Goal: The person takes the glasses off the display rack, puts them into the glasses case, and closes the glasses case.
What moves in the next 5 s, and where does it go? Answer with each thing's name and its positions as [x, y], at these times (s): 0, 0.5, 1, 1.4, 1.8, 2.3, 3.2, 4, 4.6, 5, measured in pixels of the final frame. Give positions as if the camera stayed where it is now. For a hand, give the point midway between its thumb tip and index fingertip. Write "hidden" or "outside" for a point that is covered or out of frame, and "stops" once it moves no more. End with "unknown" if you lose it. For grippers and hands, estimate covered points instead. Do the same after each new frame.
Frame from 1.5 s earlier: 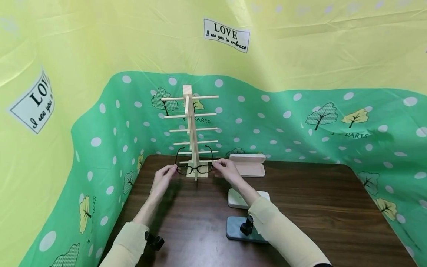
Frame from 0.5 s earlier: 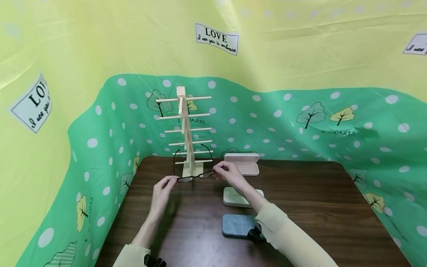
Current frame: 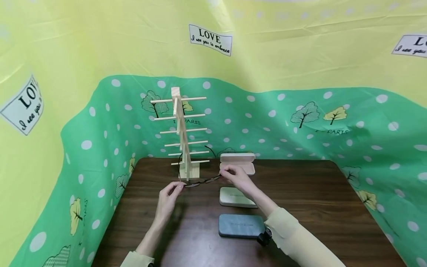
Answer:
black-framed glasses: [202, 182] [216, 181] [225, 182] [228, 181] stops
left hand: [190, 185] [202, 180] [212, 175] [214, 172] [216, 174] [219, 174] [220, 177] stops
right hand: [226, 174] [240, 175] [250, 177] [253, 177] [256, 178] [257, 178] [255, 177] [255, 176] [256, 172] [256, 172]

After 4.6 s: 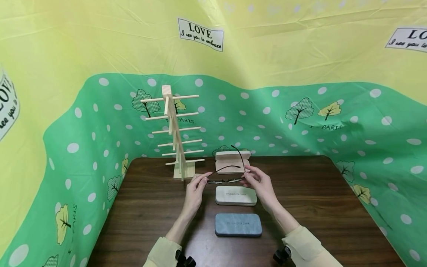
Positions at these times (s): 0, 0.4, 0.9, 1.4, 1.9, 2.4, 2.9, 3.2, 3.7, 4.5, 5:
black-framed glasses: [225, 180] [226, 180] [225, 180] [227, 179] [228, 178] [228, 178] [229, 176] [230, 173] [232, 166] [232, 163] [233, 162]
left hand: [215, 176] [216, 177] [215, 177] [217, 176] [218, 175] [216, 175] [218, 172] [219, 170] [221, 166] [223, 162] [223, 161]
right hand: [251, 170] [251, 170] [249, 171] [250, 172] [251, 173] [251, 174] [253, 173] [253, 172] [254, 166] [252, 160] [252, 160]

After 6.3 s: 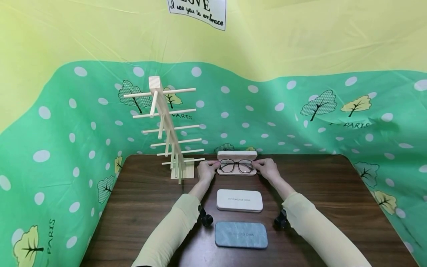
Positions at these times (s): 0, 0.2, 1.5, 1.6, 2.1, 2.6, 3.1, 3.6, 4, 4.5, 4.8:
right hand: [259, 164] [260, 166] [263, 156] [262, 156] [260, 156] [259, 158] [260, 159] [260, 160] stops

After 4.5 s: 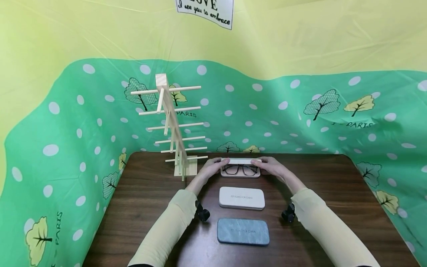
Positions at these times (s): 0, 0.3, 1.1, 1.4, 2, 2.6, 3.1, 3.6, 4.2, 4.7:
right hand: [262, 160] [261, 161] [260, 164] [261, 164] [261, 165] [261, 166] [260, 168] stops

